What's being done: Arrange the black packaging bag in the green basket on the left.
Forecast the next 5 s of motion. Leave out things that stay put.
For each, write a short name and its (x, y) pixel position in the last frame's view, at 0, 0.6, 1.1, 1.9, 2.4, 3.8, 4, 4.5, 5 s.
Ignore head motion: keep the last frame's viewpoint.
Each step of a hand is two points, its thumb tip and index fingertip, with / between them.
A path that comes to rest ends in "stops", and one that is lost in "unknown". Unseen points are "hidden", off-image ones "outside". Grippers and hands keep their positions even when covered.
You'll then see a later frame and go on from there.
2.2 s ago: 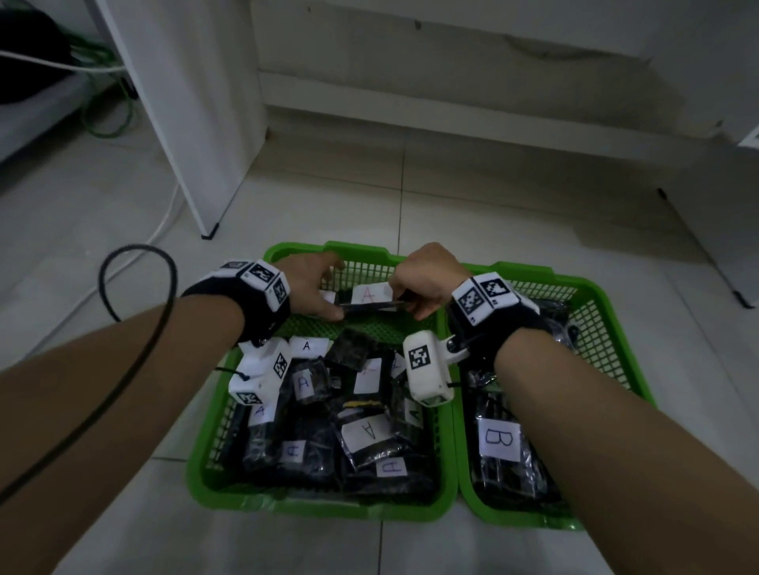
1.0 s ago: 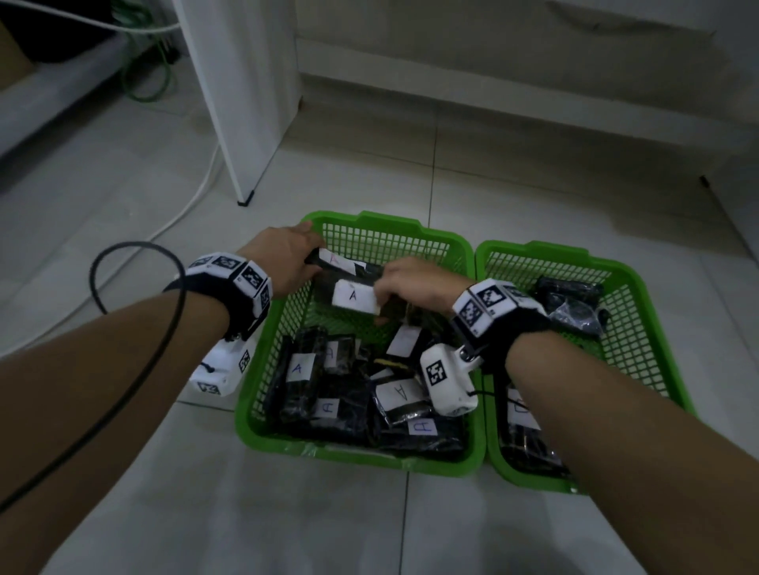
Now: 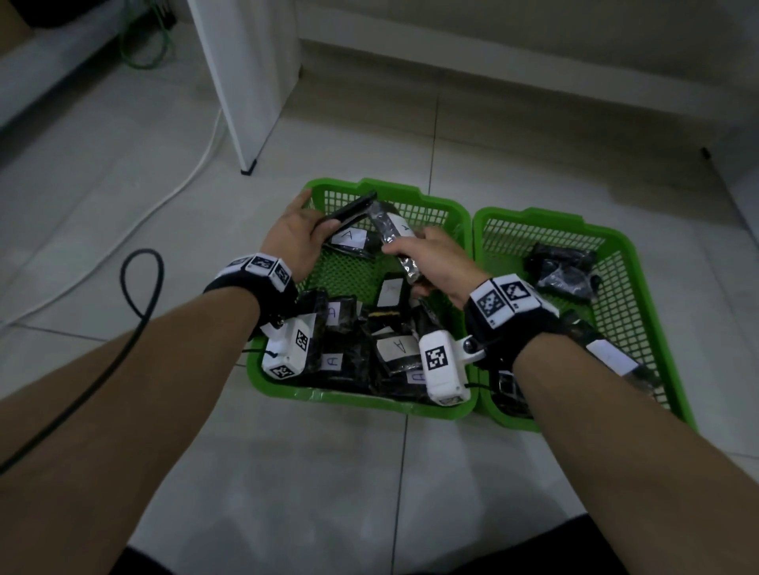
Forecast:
long black bag with red A label: (351, 210) (351, 214) (348, 198) (341, 194) (350, 208) (350, 242) (352, 243) (330, 181) (325, 178)
black bag with A label: hidden (384, 279) (426, 213) (338, 254) (352, 261) stops
black bag with red A label: (390, 293) (390, 293) (390, 293) (390, 293) (390, 293) (399, 254) (429, 268) (395, 239) (348, 231)
left hand: (332, 222)/(324, 233) (330, 221)/(330, 215) (321, 216)/(328, 201) (316, 213)/(320, 205) (323, 224)/(331, 207) (335, 258)/(327, 235) (334, 255)/(327, 236) (310, 204)/(306, 208) (309, 204)/(305, 209)
right hand: (382, 243)/(399, 248) (389, 311)/(394, 278) (426, 238)/(438, 232) (351, 270)/(355, 257) (391, 260)/(392, 251) (400, 256)/(408, 252) (406, 253)/(419, 257) (384, 226)/(374, 224) (353, 239)/(357, 226)

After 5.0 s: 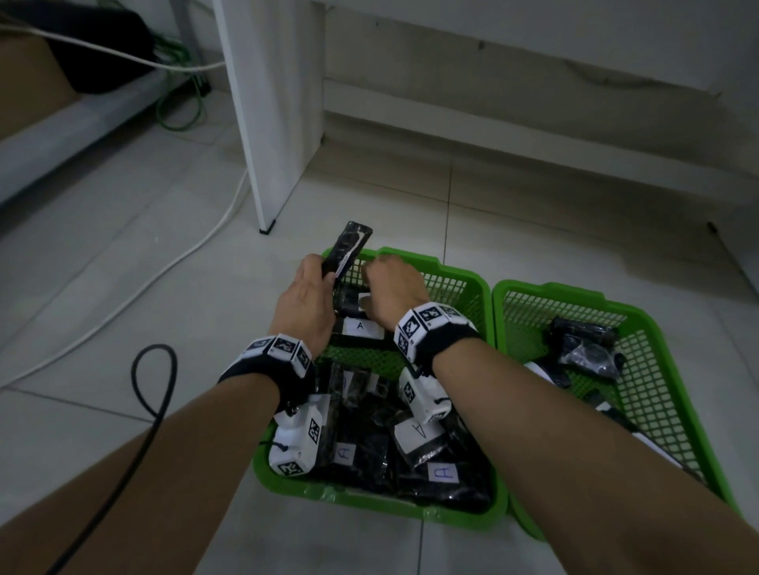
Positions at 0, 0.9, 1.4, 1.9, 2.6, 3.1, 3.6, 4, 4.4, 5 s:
long black bag with red A label: (346, 249) (368, 312) stops
small black bag with A label: hidden (424, 375) (451, 338) (422, 340) (419, 334) hidden hidden hidden hidden hidden
small black bag with blue A label: (420, 397) (420, 397) (420, 397) (420, 397) (420, 397) (420, 388) (424, 343) (418, 370) (432, 330) (427, 345)
left hand: (329, 274)/(324, 278) (349, 329)/(345, 314) (353, 336)/(354, 306) (356, 330)/(358, 304) stops
right hand: (369, 308)/(375, 295) (417, 392)/(420, 376) (454, 323)/(446, 319) (429, 336)/(440, 332) (424, 338)/(430, 325) (420, 370)/(434, 363) (432, 329)/(437, 336) (411, 348)/(426, 360) (435, 311)/(442, 321) (441, 335)/(445, 330)

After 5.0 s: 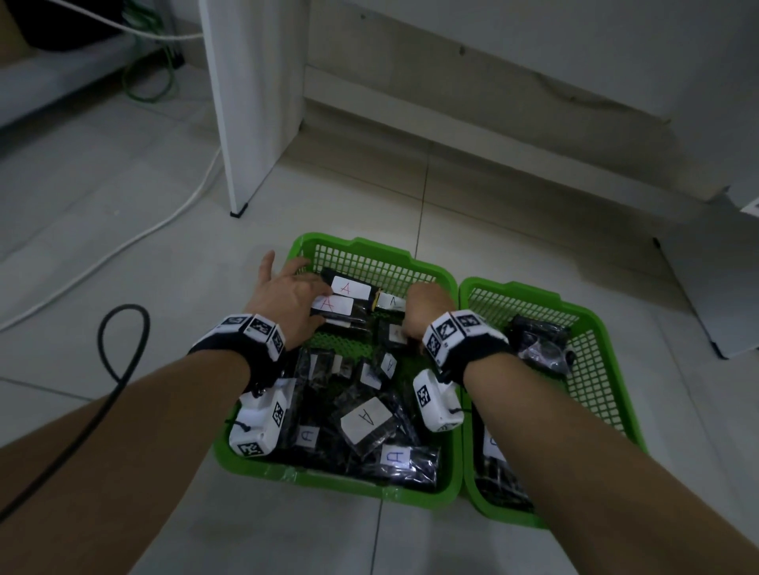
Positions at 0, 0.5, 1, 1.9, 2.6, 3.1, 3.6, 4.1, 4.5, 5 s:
small black bag with A label: (388, 365) (388, 365) (380, 361) (410, 309) (407, 311) (410, 308) hidden hidden hidden hidden
small black bag with blue A label: (370, 377) (370, 377) (370, 377) (370, 377) (370, 377) (371, 377) (419, 306) (403, 307) (413, 310) (418, 314)
left hand: (328, 315)/(332, 288) (329, 315)/(333, 288) (327, 315)/(332, 286) (326, 316)/(331, 289) (325, 318)/(331, 289) (325, 318)/(331, 288) (324, 318)/(331, 288) (326, 316)/(332, 287) (326, 316)/(332, 288) (324, 331)/(330, 297)
right hand: (409, 327)/(413, 322) (390, 340)/(404, 321) (390, 380)/(393, 355) (416, 298)/(424, 301) (406, 314)/(413, 311) (373, 388)/(384, 366) (430, 287)/(423, 282) (414, 308)/(415, 304) (415, 304)/(415, 293) (397, 424)/(372, 383)

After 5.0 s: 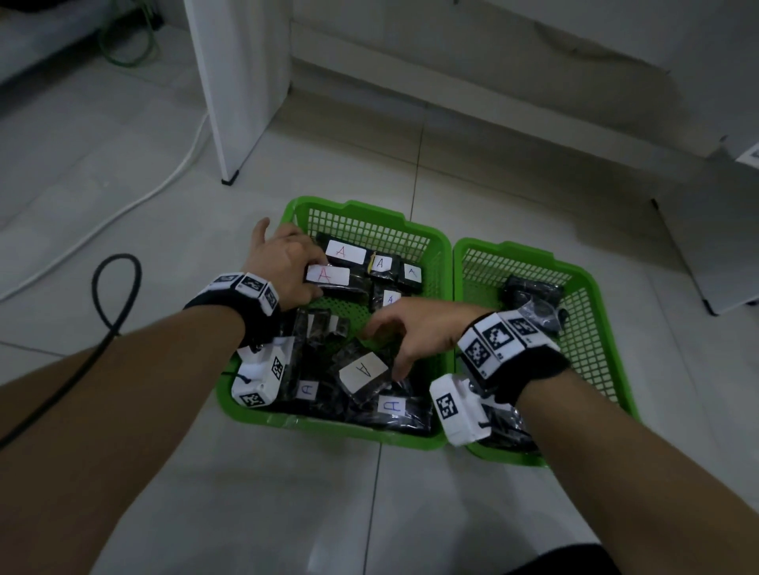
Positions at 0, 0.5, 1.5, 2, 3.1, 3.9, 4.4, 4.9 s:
black bag with large A label: (363, 373) (356, 367) (386, 299) (384, 295) (391, 298) stops
long black bag with blue A label: hidden hidden hidden hidden hidden (299, 324) (329, 241) (372, 256)
left hand: (320, 294)/(324, 261) (318, 290)/(324, 262) (321, 286)/(322, 256) (319, 284)/(325, 253) (325, 236)/(318, 228) (292, 277)/(283, 268) (334, 211)/(330, 190) (351, 254)/(361, 243)
right hand: (393, 377)/(368, 341) (368, 396)/(346, 346) (388, 289)/(376, 286) (399, 305)/(392, 289) (350, 352)/(359, 341) (308, 320)/(312, 301) (406, 321)/(419, 318) (428, 326)/(435, 325)

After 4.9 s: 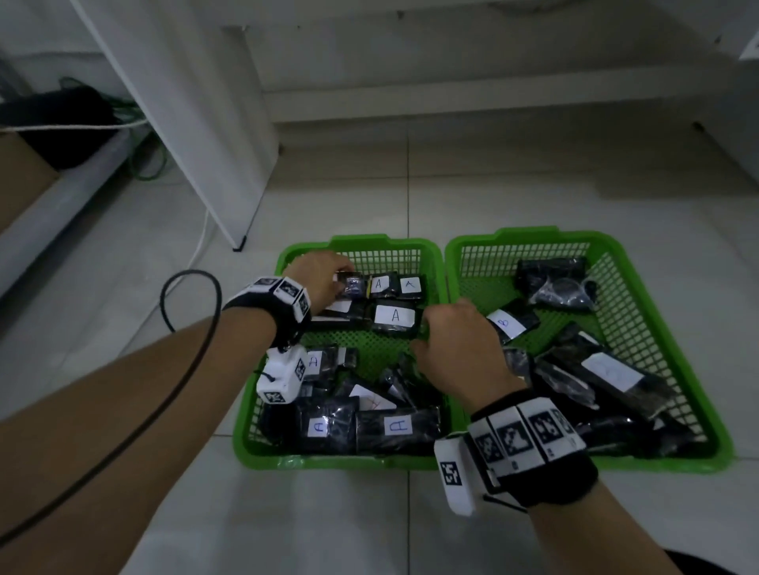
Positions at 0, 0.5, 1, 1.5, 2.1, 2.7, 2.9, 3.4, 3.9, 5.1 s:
long black bag with blue A label: (350, 285) (349, 279) (345, 277) (332, 272) stops
glossy black bag with blue A label: (397, 428) (397, 428) (397, 428) (361, 406) (389, 376) (413, 291) (424, 262) (372, 165) (329, 281) (346, 279)
flat black bag with red A label: hidden hidden hidden hidden (372, 328) (414, 242) (439, 199) (463, 116) (377, 291) (369, 274)
left hand: (342, 285)/(352, 272) (318, 282)/(341, 269) (305, 294)/(341, 269) (345, 399)/(351, 382) (363, 332)/(365, 317) (424, 282)/(413, 267) (429, 245)/(417, 228) (393, 151)/(412, 112) (339, 273)/(340, 260) (323, 295)/(321, 289)
right hand: (418, 339)/(425, 337) (412, 336)/(424, 343) (409, 344)/(419, 344) (370, 417)/(363, 380) (376, 350)/(383, 322) (426, 262)/(424, 237) (450, 220)/(444, 191) (478, 87)/(479, 89) (395, 293)/(382, 270) (388, 268)/(383, 272)

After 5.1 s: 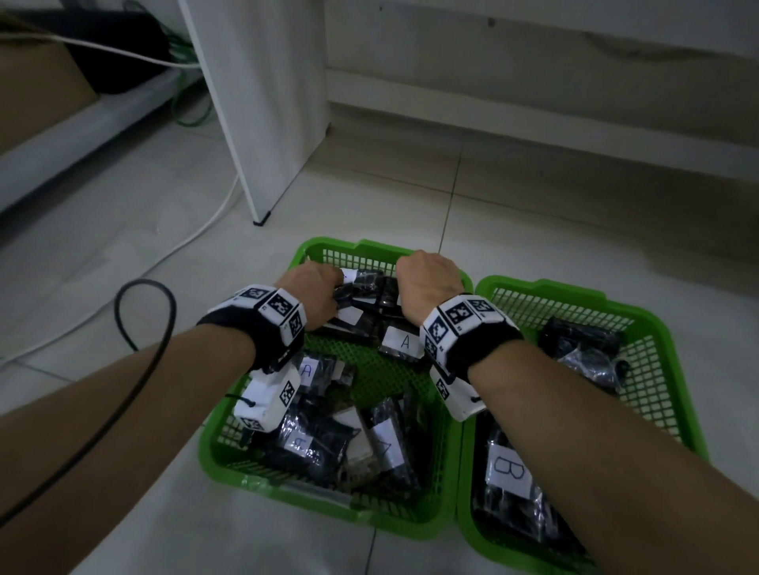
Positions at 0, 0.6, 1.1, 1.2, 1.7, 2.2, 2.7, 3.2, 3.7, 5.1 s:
glossy black bag with blue A label: (365, 289) (369, 300) (366, 295) (365, 295) (378, 285) (348, 308) (358, 308) (341, 307) stops
flat black bag with red A label: (394, 295) (410, 307) stops
short black bag with blue A label: (315, 372) (315, 372) (315, 372) (315, 372) (315, 372) (315, 372) (315, 372) (315, 372) (320, 368) (330, 387)
left hand: (337, 301)/(336, 293) (352, 309)/(359, 293) (350, 321)/(357, 273) (350, 316)/(357, 273) (332, 277)/(344, 259) (319, 295)/(325, 282) (336, 323)/(337, 297) (270, 353)/(296, 336) (295, 413)/(262, 378) (319, 349)/(312, 335)
right hand: (414, 292)/(408, 294) (388, 331)/(396, 321) (387, 324)/(388, 282) (385, 328)/(389, 284) (400, 304)/(401, 282) (407, 324)/(411, 331) (407, 364)/(396, 358) (332, 374)/(330, 362) (334, 371)/(344, 361) (369, 378)/(371, 382)

